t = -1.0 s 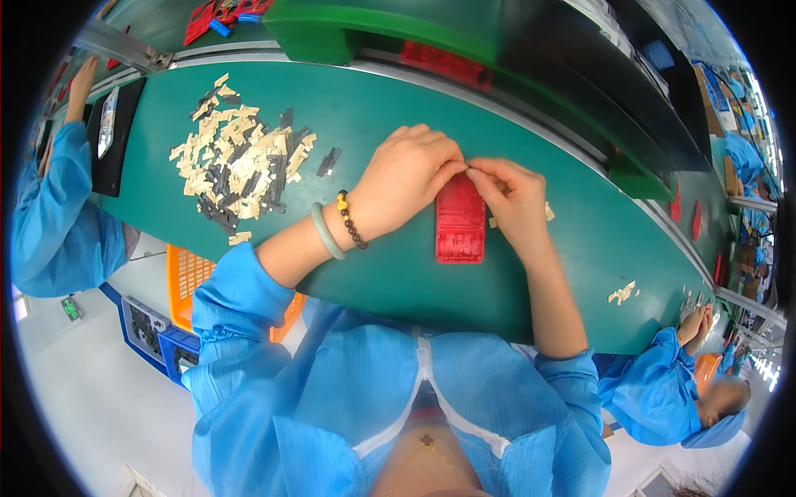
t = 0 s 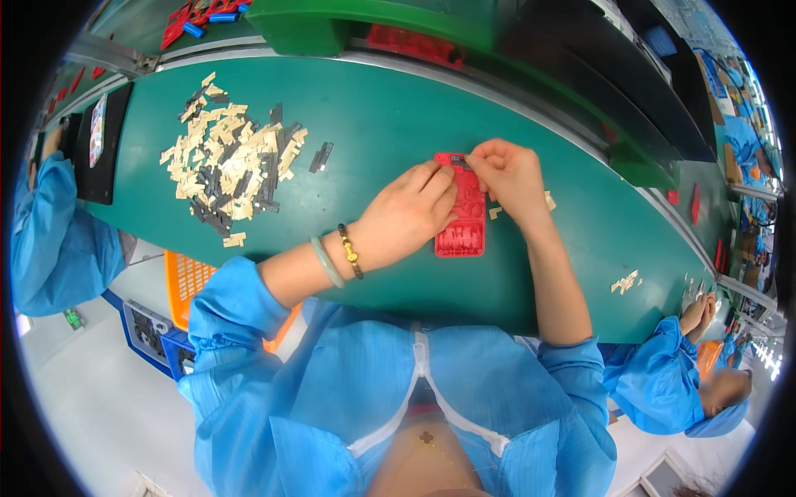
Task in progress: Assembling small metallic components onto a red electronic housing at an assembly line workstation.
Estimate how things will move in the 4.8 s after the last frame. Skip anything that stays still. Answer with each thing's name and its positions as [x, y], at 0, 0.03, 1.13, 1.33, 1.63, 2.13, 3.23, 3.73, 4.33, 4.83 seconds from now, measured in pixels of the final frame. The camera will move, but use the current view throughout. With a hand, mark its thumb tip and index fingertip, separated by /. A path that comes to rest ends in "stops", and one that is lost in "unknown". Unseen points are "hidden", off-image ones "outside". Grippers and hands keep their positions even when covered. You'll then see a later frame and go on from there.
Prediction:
red plastic housing: [460, 206] [461, 206] [458, 206] [447, 204] [450, 211] [445, 226] [165, 46] stops
red plastic housing: [673, 196] [673, 196] [673, 196] [673, 196] [673, 196] [673, 196] [673, 196] [664, 194] [678, 186] [554, 256]
black bin with bagged parts: [603, 62] [603, 62] [614, 43] [580, 19] stops
small black component: [459, 162] [460, 161] hidden hidden hidden [451, 191] hidden hidden hidden hidden
left hand: [446, 215]/[456, 184] [447, 215]/[455, 185] [463, 193]/[474, 157] [455, 189]/[463, 153] [459, 196]/[468, 159] [423, 267]/[448, 236] [262, 159]/[277, 147] [264, 159]/[267, 141] [253, 163]/[248, 158] [289, 123]/[305, 119]
right hand: [470, 158]/[471, 163] [470, 159]/[470, 163] [643, 144]/[704, 146] [629, 129]/[687, 119] [645, 162]/[665, 152] [672, 161]/[686, 154] [578, 211]/[589, 192] [643, 200]/[649, 194] [667, 198]/[672, 188] [508, 293]/[509, 287]

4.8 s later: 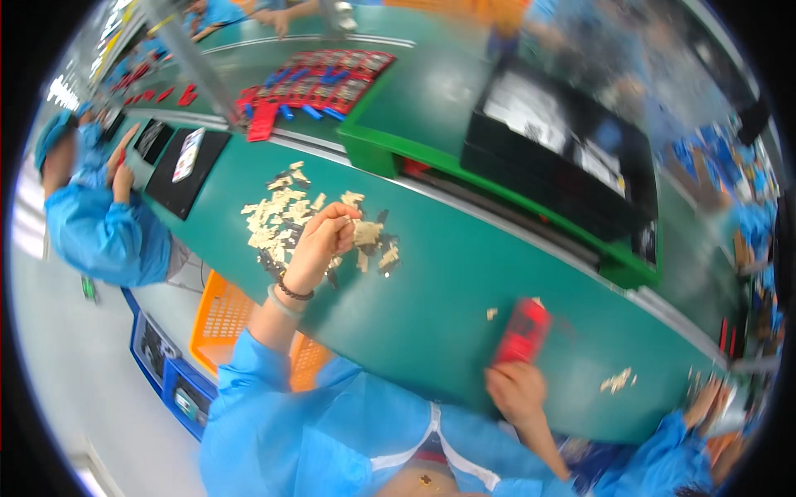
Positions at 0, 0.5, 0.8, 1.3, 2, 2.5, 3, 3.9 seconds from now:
red plastic housing: [522, 335] [444, 341] [444, 341] [444, 341] [444, 341] [444, 341] [444, 341] [459, 303]
small component with beige backing: [352, 220] hidden hidden hidden [481, 258] [476, 271] [473, 275] [467, 284]
left hand: [346, 220]/[357, 220] [460, 308]/[466, 316] [480, 249]/[497, 274] [450, 231]/[485, 245] [472, 262]/[479, 273] [468, 273]/[471, 280] [472, 319]/[479, 307] [463, 283]/[462, 281]
right hand: [497, 382]/[496, 374] [541, 324]/[562, 295] [509, 355]/[520, 323] [464, 276]/[469, 264] [482, 267]/[491, 253] [480, 277]/[481, 259] [521, 286]/[519, 281] [466, 291]/[483, 284]

